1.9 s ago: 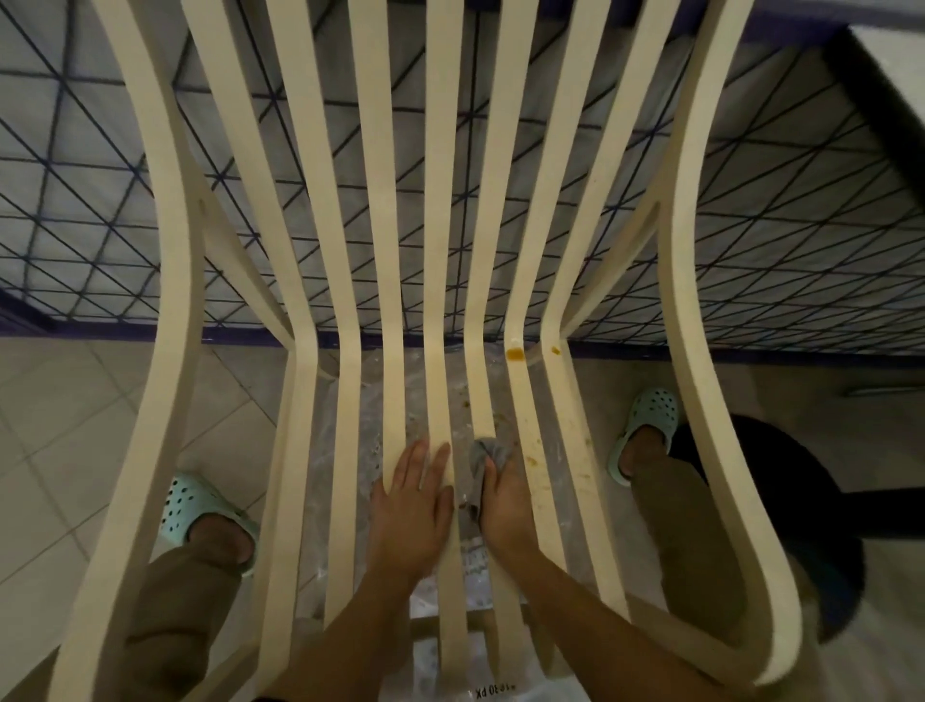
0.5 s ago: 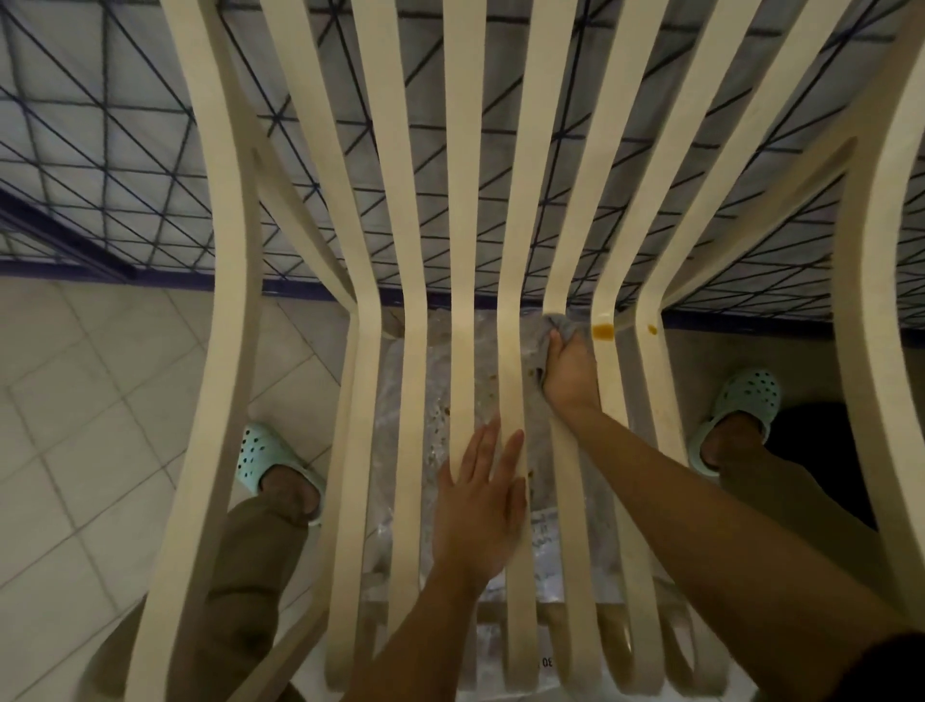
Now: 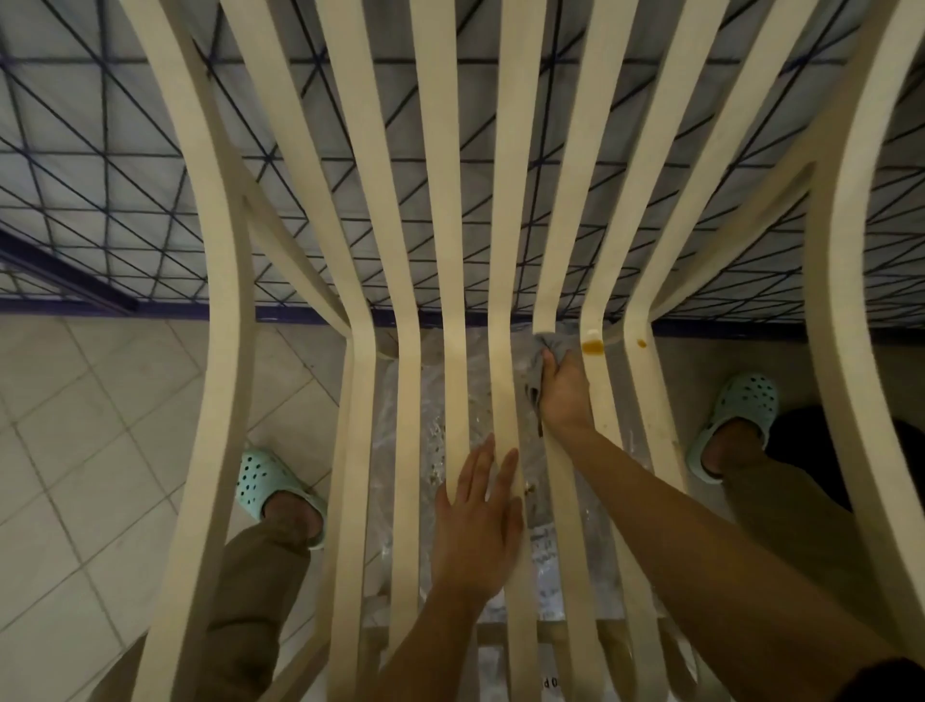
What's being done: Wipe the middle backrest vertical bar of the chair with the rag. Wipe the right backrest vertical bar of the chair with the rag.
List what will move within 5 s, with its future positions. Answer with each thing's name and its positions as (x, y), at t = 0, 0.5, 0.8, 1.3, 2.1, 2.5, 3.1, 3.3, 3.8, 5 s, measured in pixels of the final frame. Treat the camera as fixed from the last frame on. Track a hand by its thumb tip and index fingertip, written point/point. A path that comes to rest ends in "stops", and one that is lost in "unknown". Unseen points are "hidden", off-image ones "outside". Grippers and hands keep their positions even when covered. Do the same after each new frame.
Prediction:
small gray rag: (551, 355) (564, 510) (561, 570) (557, 601) (662, 197) outside (561, 168) (560, 223) outside (526, 351)
left hand: (517, 496)/(510, 449) (521, 505)/(510, 452) (536, 572)/(518, 512) (544, 609)/(524, 541) (515, 42)/(529, 2) outside outside outside outside outside
right hand: (554, 352)/(543, 349) (565, 502)/(554, 509) (573, 565)/(565, 579) (579, 599)/(561, 603) (653, 172)/(639, 157) outside (576, 168)/(555, 152) (576, 226)/(559, 217) outside (547, 346)/(525, 336)

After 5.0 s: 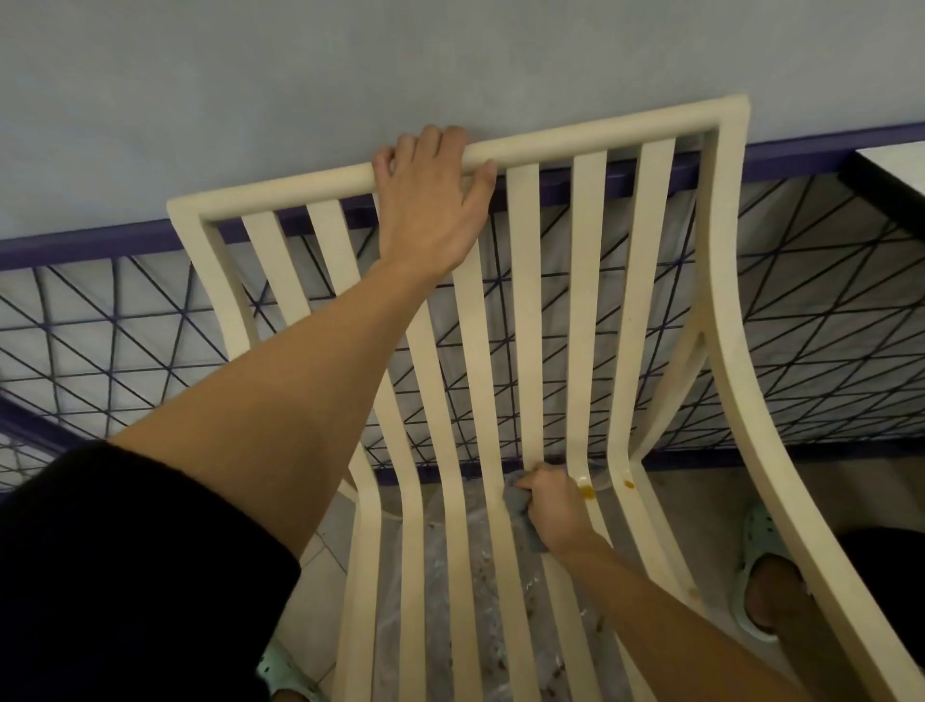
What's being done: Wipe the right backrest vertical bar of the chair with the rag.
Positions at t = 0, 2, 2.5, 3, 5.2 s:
small gray rag: (520, 502) (648, 676) outside outside (617, 598)
left hand: (484, 157)/(464, 151) outside outside outside (545, 675)/(512, 605)
right hand: (538, 495)/(518, 487) outside/(610, 700) unknown

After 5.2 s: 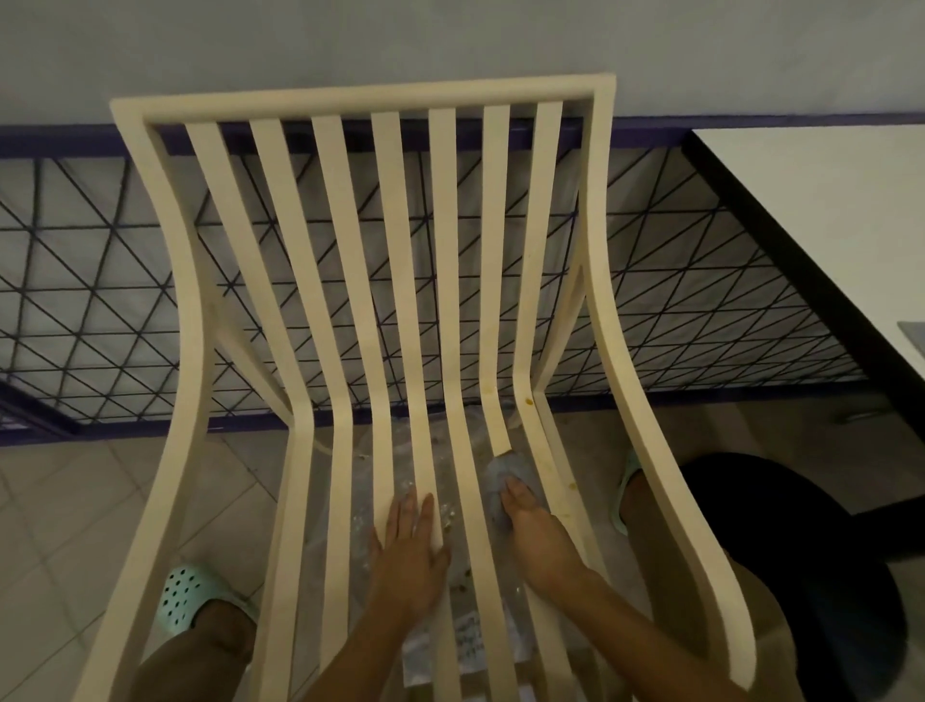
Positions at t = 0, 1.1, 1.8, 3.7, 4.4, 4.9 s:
small gray rag: (509, 479) (497, 463) (498, 419) (539, 607) (505, 520) (490, 451)
left hand: (449, 538)/(425, 490) (451, 538)/(426, 489) (450, 536)/(429, 503) (466, 605)/(433, 548) (464, 607)/(430, 548) (460, 612)/(429, 549)
right hand: (490, 494)/(508, 490) (517, 450)/(495, 445) (485, 452)/(490, 415) (531, 656)/(523, 592) (520, 529)/(518, 513) (493, 454)/(500, 431)

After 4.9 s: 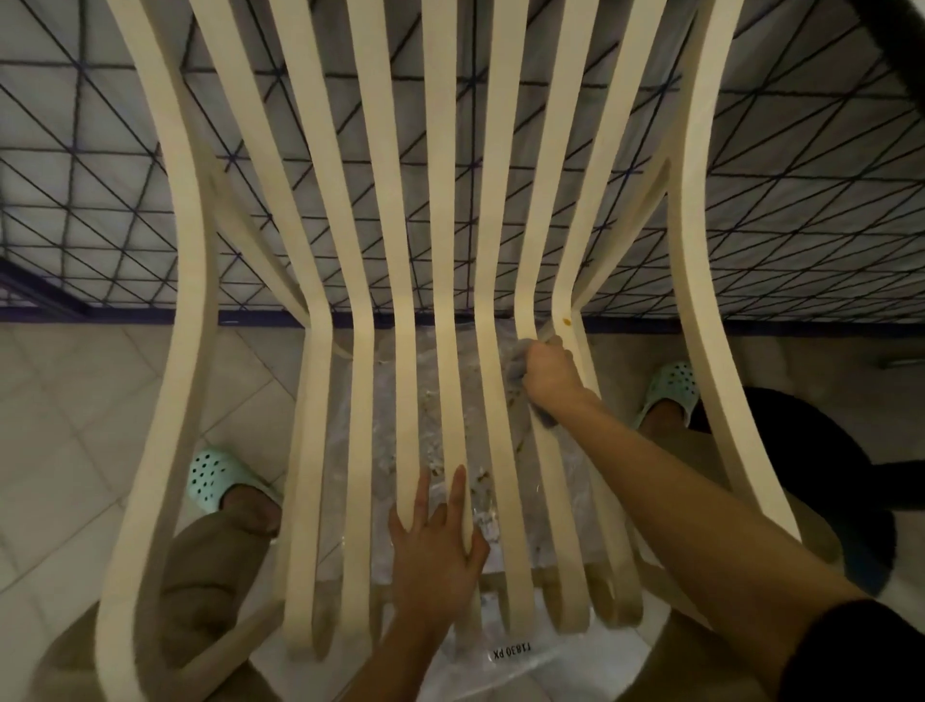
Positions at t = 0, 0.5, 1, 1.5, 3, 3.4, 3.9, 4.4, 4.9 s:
small gray rag: (520, 371) (538, 456) (548, 532) (532, 434) (546, 518) (536, 413) (526, 306) (532, 160) (568, 40)
left hand: (482, 526)/(454, 465) (484, 528)/(454, 465) (483, 532)/(451, 466) (483, 525)/(455, 465) (471, 478)/(465, 443) (494, 232)/(504, 205) outside outside outside
right hand: (525, 375)/(533, 350) (552, 465)/(544, 440) (548, 546)/(544, 524) (526, 433)/(534, 417) (549, 525)/(548, 507) unknown

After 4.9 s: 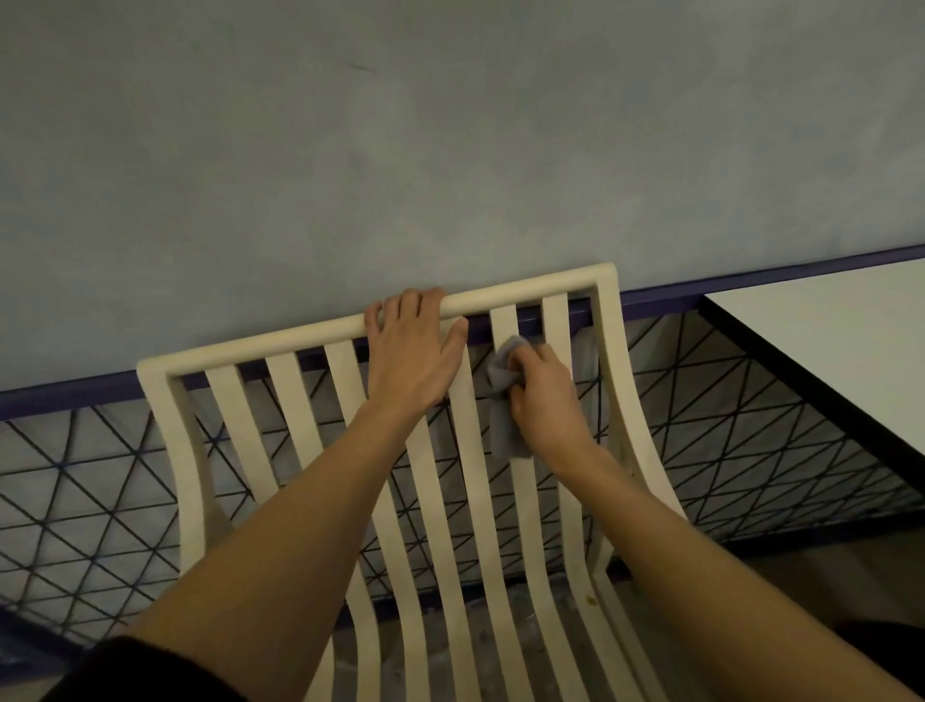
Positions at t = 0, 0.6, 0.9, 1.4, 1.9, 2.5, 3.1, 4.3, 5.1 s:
small gray rag: (506, 384) (481, 333) (460, 374) (500, 353) (513, 439) (542, 334) (513, 411) (546, 348) (544, 381)
left hand: (457, 319)/(441, 298) (441, 295)/(444, 301) (430, 289)/(444, 299) (443, 295)/(448, 299) (450, 302)/(444, 296) (455, 305)/(444, 294) (501, 277)/(502, 291) (524, 275)/(522, 282) (529, 277)/(522, 282)
right hand: (520, 380)/(508, 362) (485, 296)/(477, 281) (463, 374)/(448, 353) (511, 347)/(498, 332) (520, 431)/(510, 427) (550, 327)/(541, 317) (525, 407)/(510, 400) (551, 346)/(549, 333) (554, 391)/(545, 373)

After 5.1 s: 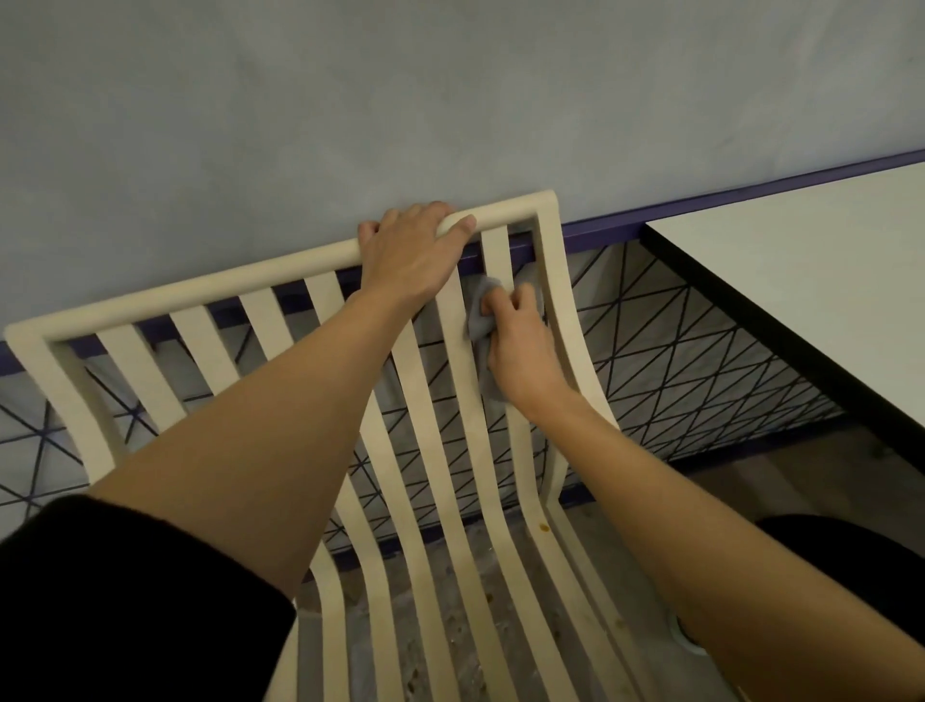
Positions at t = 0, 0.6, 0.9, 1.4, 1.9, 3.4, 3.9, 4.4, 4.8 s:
small gray rag: (487, 321) (494, 409) (500, 453) (521, 518) (567, 626) hidden hidden outside outside
left hand: (463, 208)/(458, 215) (466, 220)/(459, 218) (468, 220)/(460, 216) (468, 228)/(459, 212) (468, 243)/(453, 208) (481, 699)/(465, 627) outside outside outside
right hand: (497, 332)/(487, 313) (498, 410)/(496, 404) (500, 445)/(507, 452) (531, 531)/(520, 516) (557, 659)/(566, 634) unknown

